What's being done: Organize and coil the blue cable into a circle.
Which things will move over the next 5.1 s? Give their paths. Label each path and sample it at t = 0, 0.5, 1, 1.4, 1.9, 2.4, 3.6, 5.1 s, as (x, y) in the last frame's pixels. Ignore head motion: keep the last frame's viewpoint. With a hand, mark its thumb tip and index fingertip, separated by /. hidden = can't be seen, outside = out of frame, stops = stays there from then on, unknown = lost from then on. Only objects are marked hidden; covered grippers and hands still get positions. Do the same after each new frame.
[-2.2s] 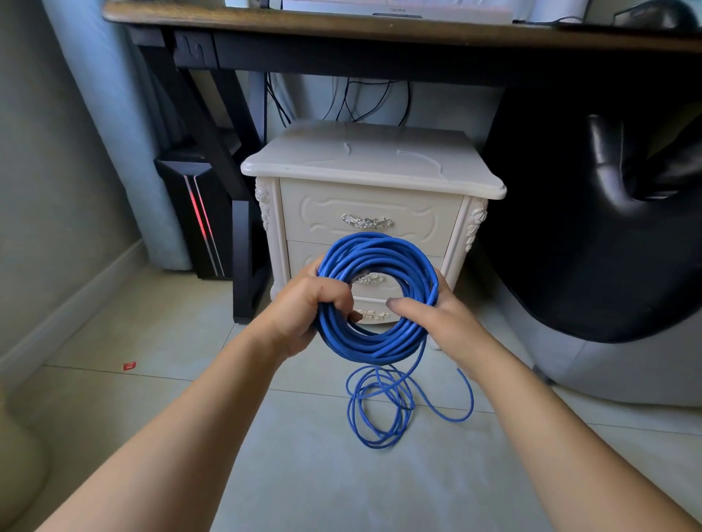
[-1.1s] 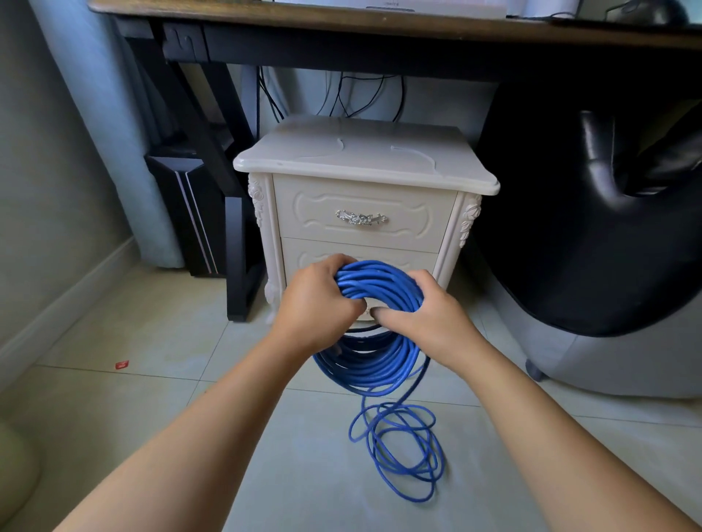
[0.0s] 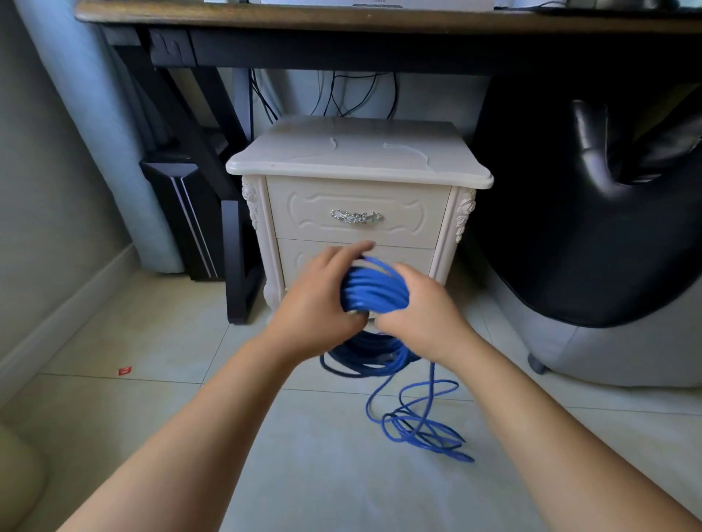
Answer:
blue network cable: (373, 318) (374, 322) (354, 284) (372, 290) (376, 319) (371, 301) (378, 333) (370, 310)
left hand: (362, 311)/(377, 247) (357, 301)/(370, 265) (329, 283)/(328, 271) (355, 292)/(350, 289) (374, 326)/(380, 254) (352, 284)/(349, 256) (366, 313)/(369, 290) (348, 290)/(344, 268)
right hand: (377, 319)/(373, 295) (379, 304)/(379, 271) (358, 292)/(375, 272) (389, 307)/(398, 288) (384, 322)/(381, 285) (377, 303)/(386, 263) (378, 315)/(378, 272) (381, 303)/(380, 273)

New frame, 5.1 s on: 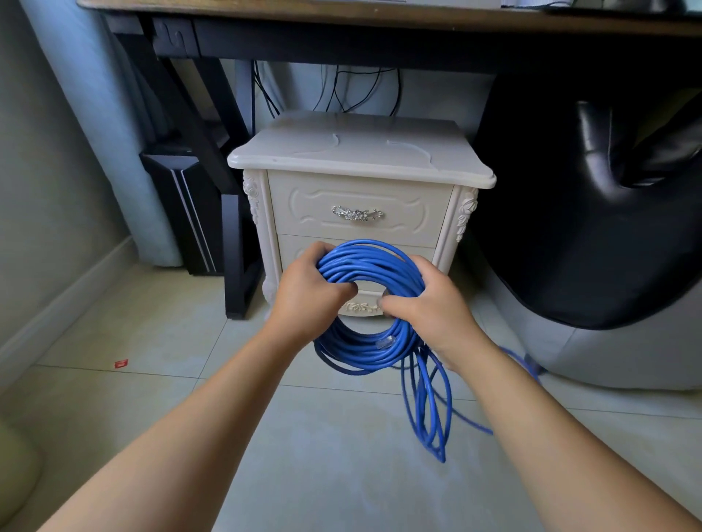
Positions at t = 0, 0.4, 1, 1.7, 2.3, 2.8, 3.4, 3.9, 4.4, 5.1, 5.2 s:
blue network cable: (371, 307) (383, 296) (453, 264) (465, 263) (461, 242) (443, 261) (403, 301) (396, 307) (375, 300) (388, 288) (392, 287)
left hand: (350, 287)/(346, 265) (369, 271)/(352, 247) (452, 379)/(429, 329) (394, 324)/(408, 310) (355, 282)/(358, 288) (334, 257)/(327, 272) (321, 262)/(342, 269) (376, 299)/(371, 243) (359, 282)/(354, 269) (375, 280)/(360, 273) (382, 281)/(364, 270)
right hand: (382, 300)/(382, 271) (398, 296)/(403, 282) (452, 275)/(451, 283) (456, 275)/(465, 276) (462, 263)/(485, 275) (458, 273)/(475, 268) (433, 298)/(430, 279) (414, 306)/(407, 277) (382, 278)/(398, 257) (400, 295)/(412, 279) (410, 295)/(418, 276)

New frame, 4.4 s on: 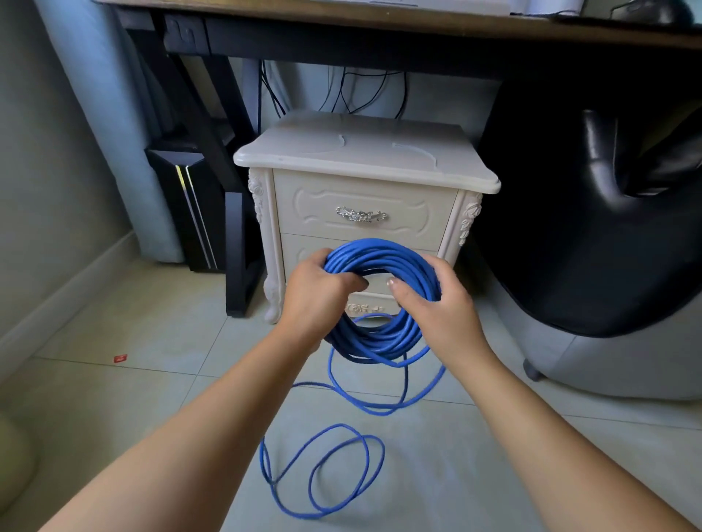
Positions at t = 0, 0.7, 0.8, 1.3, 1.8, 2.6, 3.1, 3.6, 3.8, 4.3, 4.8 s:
blue network cable: (380, 302) (392, 290) (397, 289) (376, 326) (372, 292) (375, 333) (378, 319) (410, 289) (411, 286) (396, 286) (421, 275)
left hand: (364, 283)/(359, 270) (380, 281)/(365, 274) (387, 283)/(368, 271) (371, 306)/(378, 275) (351, 281)/(344, 263) (375, 317)/(386, 288) (361, 300)/(366, 274) (344, 249)/(385, 281) (341, 258)/(395, 292) (370, 271)/(375, 276) (355, 253)/(388, 261)
right hand: (388, 280)/(403, 259) (404, 297)/(416, 282) (414, 297)/(423, 278) (386, 311)/(375, 273) (380, 293)/(402, 268) (387, 321)/(373, 286) (389, 301)/(397, 267) (427, 286)/(436, 274) (426, 287)/(430, 278) (416, 275)/(423, 250) (432, 279)/(438, 273)

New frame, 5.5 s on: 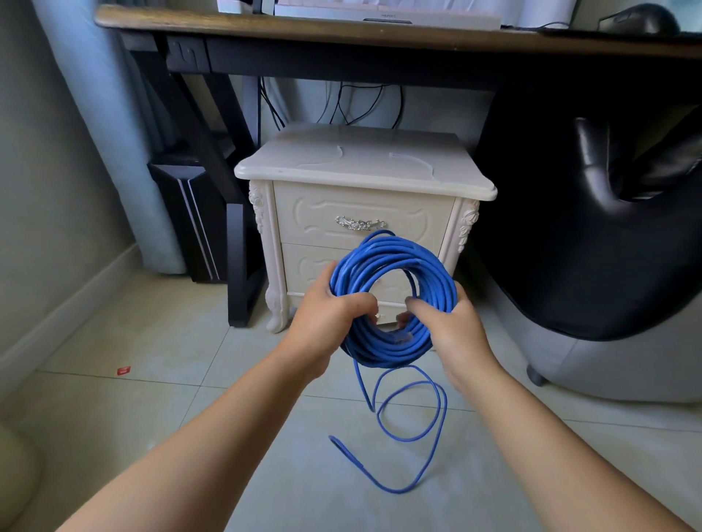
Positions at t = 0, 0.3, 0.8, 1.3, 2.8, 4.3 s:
blue network cable: (392, 302) (376, 321) (373, 303) (378, 276) (366, 295) (367, 301)
left hand: (374, 311)/(372, 276) (356, 328)/(373, 285) (342, 310)/(354, 271) (359, 294)/(354, 275) (340, 295)/(338, 281) (347, 290)/(338, 267)
right hand: (400, 298)/(414, 281) (436, 242)/(419, 223) (429, 250)/(394, 261) (386, 294)/(391, 279) (372, 301)/(389, 274) (373, 303)/(393, 277)

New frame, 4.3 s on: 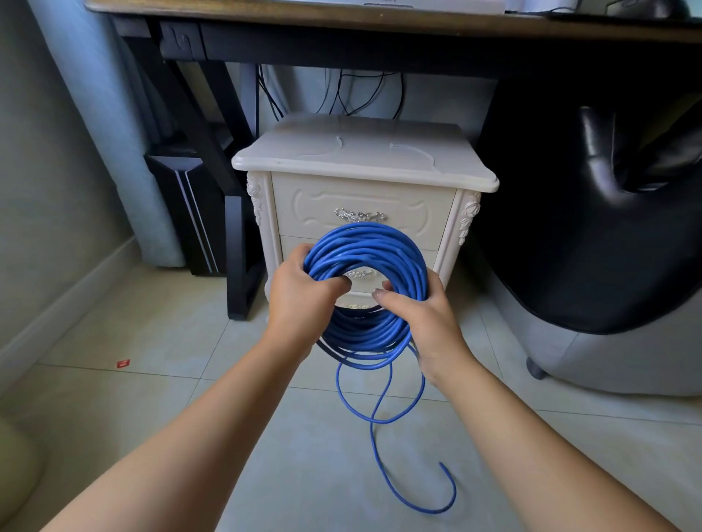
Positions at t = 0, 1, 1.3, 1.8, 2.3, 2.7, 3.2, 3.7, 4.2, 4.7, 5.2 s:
blue network cable: (365, 294) (374, 323) (374, 311) (361, 270) (378, 287) (375, 323) (370, 291) (384, 274) (370, 329) (370, 316) (361, 275)
left hand: (345, 282)/(337, 260) (369, 322)/(374, 262) (352, 304)/(355, 278) (336, 278)/(327, 267) (366, 291)/(346, 246) (360, 315)/(363, 283) (348, 285)/(337, 264) (362, 287)/(355, 276) (359, 327)/(367, 265) (348, 303)/(345, 279) (338, 284)/(332, 267)
right hand: (372, 296)/(392, 269) (392, 318)/(368, 263) (374, 305)/(379, 246) (370, 287)/(385, 261) (395, 299)/(403, 271) (375, 319)/(370, 276) (382, 291)/(388, 252) (387, 302)/(403, 276) (383, 325)/(370, 276) (375, 304)/(385, 249) (375, 301)/(391, 262)

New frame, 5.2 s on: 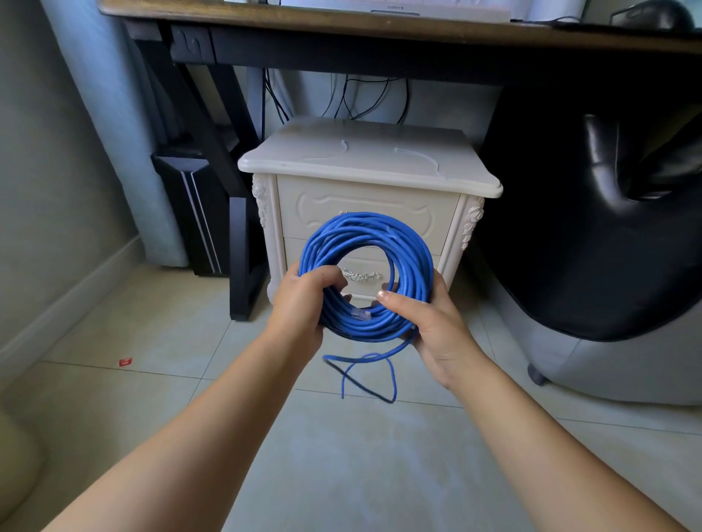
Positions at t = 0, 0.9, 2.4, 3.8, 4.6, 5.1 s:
blue network cable: (365, 277) (375, 329) (380, 316) (378, 292) (370, 326) (374, 305)
left hand: (342, 286)/(336, 270) (359, 320)/(363, 278) (372, 315)/(368, 252) (358, 294)/(351, 285) (366, 314)/(366, 287) (352, 298)/(348, 274)
right hand: (379, 304)/(395, 265) (386, 324)/(377, 276) (391, 319)/(385, 265) (398, 303)/(406, 279) (375, 323)/(375, 258) (373, 300)/(400, 258)

